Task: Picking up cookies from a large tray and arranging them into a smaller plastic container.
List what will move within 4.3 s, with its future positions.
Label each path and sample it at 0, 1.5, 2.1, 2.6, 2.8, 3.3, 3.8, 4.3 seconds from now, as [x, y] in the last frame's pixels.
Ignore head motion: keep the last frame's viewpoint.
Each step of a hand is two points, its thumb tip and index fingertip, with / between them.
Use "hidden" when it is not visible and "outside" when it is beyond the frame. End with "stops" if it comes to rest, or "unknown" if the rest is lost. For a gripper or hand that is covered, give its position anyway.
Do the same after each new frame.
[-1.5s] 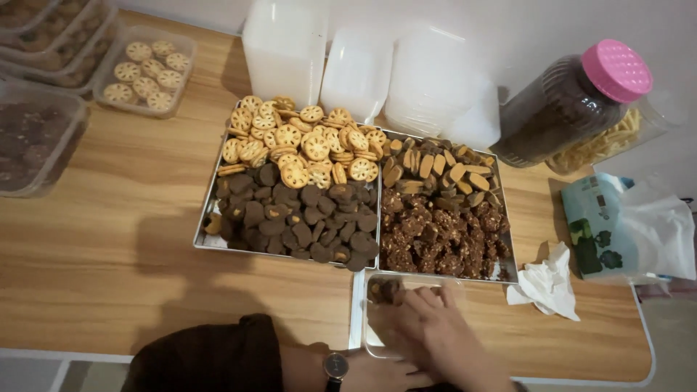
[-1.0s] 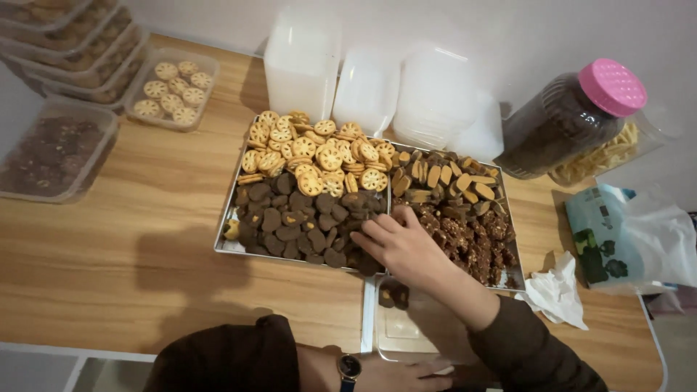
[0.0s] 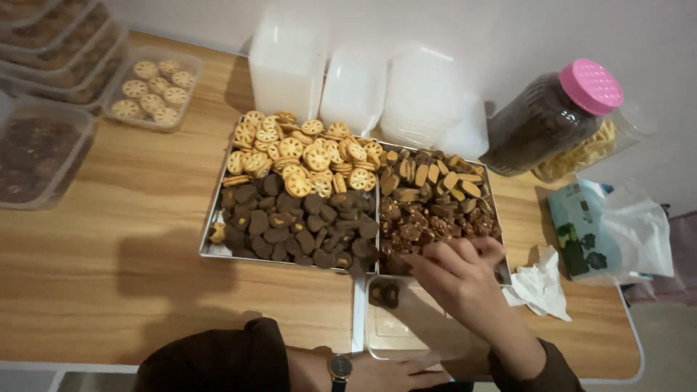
dark chocolate cookie with nut: [399, 265] [423, 300] [411, 296] stops
left hand: outside/[446, 389] [399, 389]/outside [408, 391]/[437, 391] outside outside/[436, 391] outside/[442, 390] outside/[442, 389] outside/[450, 385]
right hand: [411, 267]/[413, 265] [422, 310]/[428, 292] [412, 309]/[416, 293] [407, 309]/[411, 293] [409, 310]/[413, 294] [413, 305]/[414, 302] [436, 282]/[431, 259] [380, 240]/[374, 219]

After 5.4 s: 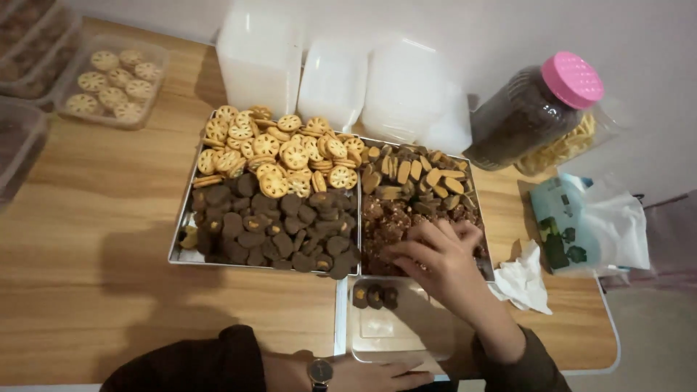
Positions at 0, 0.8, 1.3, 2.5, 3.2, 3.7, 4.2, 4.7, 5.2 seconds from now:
dark chocolate cookie with nut: [384, 256] [412, 308] [408, 304] [405, 300] stops
left hand: outside/[429, 385] outside outside outside outside/[413, 391] outside outside stops
right hand: [390, 260]/[390, 253] [424, 323]/[427, 320] [406, 320]/[400, 304] [425, 314]/[417, 302] [413, 311]/[410, 294] [413, 316]/[407, 298] [412, 314]/[410, 304] [420, 324]/[408, 300] [352, 299]/[355, 287]

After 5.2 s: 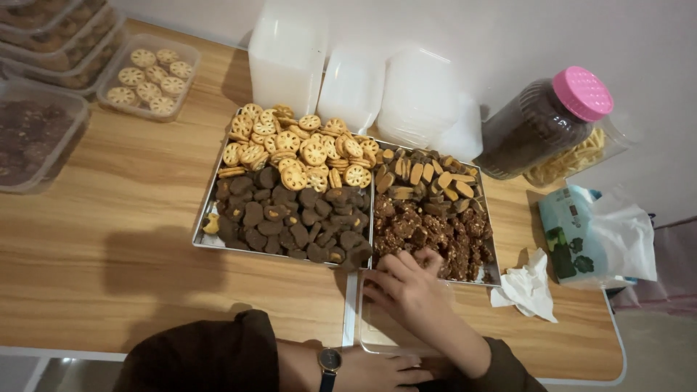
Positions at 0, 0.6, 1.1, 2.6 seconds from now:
dark chocolate cookie with nut: hidden [355, 257] [429, 328] [431, 307]
left hand: [379, 388]/[413, 383] [409, 391]/[425, 382] outside/[418, 391] [389, 385]/[416, 388]
right hand: [364, 289]/[367, 277] [356, 269]/[364, 274] [435, 331]/[436, 329] [439, 319]/[443, 309]

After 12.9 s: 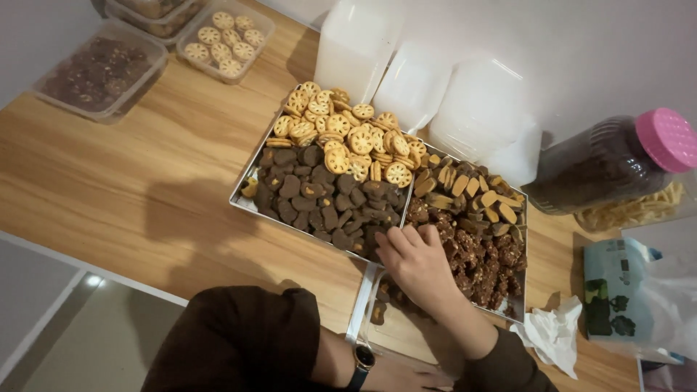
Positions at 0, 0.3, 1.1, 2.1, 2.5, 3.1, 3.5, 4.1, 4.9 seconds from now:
dark chocolate cookie with nut: [375, 241] [374, 234] [398, 324] [396, 317] stops
right hand: [379, 248]/[380, 235] [377, 241]/[382, 239] [410, 329]/[409, 319] [400, 331]/[410, 312] [396, 328]/[403, 309] [395, 334]/[403, 308] [393, 334]/[403, 305] [396, 330]/[401, 307] [394, 322]/[397, 306]

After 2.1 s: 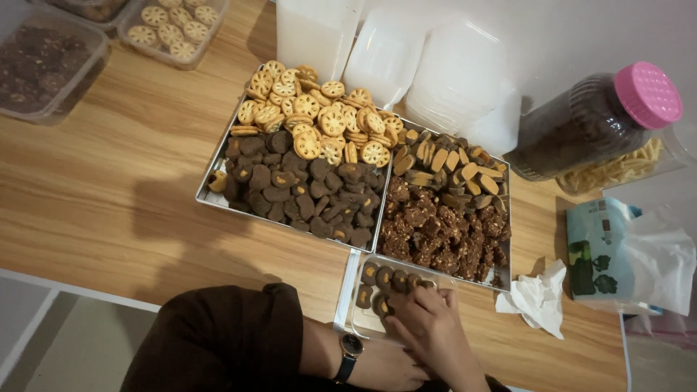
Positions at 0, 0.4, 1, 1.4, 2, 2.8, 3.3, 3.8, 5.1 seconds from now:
dark chocolate cookie with nut: hidden hidden hidden hidden hidden hidden hidden [311, 232] [397, 310]
left hand: [424, 385]/[427, 385] [422, 379]/[420, 382] [422, 382]/[421, 384] [414, 369]/[408, 375] [421, 365]/[412, 373] [414, 335]/[409, 348] [421, 382]/[438, 380] [425, 385]/[440, 379] [408, 383]/[414, 382]
right hand: [387, 320]/[395, 300] [383, 317]/[388, 297] [382, 323]/[389, 296] [381, 323]/[389, 294] [383, 320]/[386, 296] [380, 313]/[382, 297] [389, 292]/[389, 274] [327, 243]/[319, 229] [406, 321]/[408, 313]

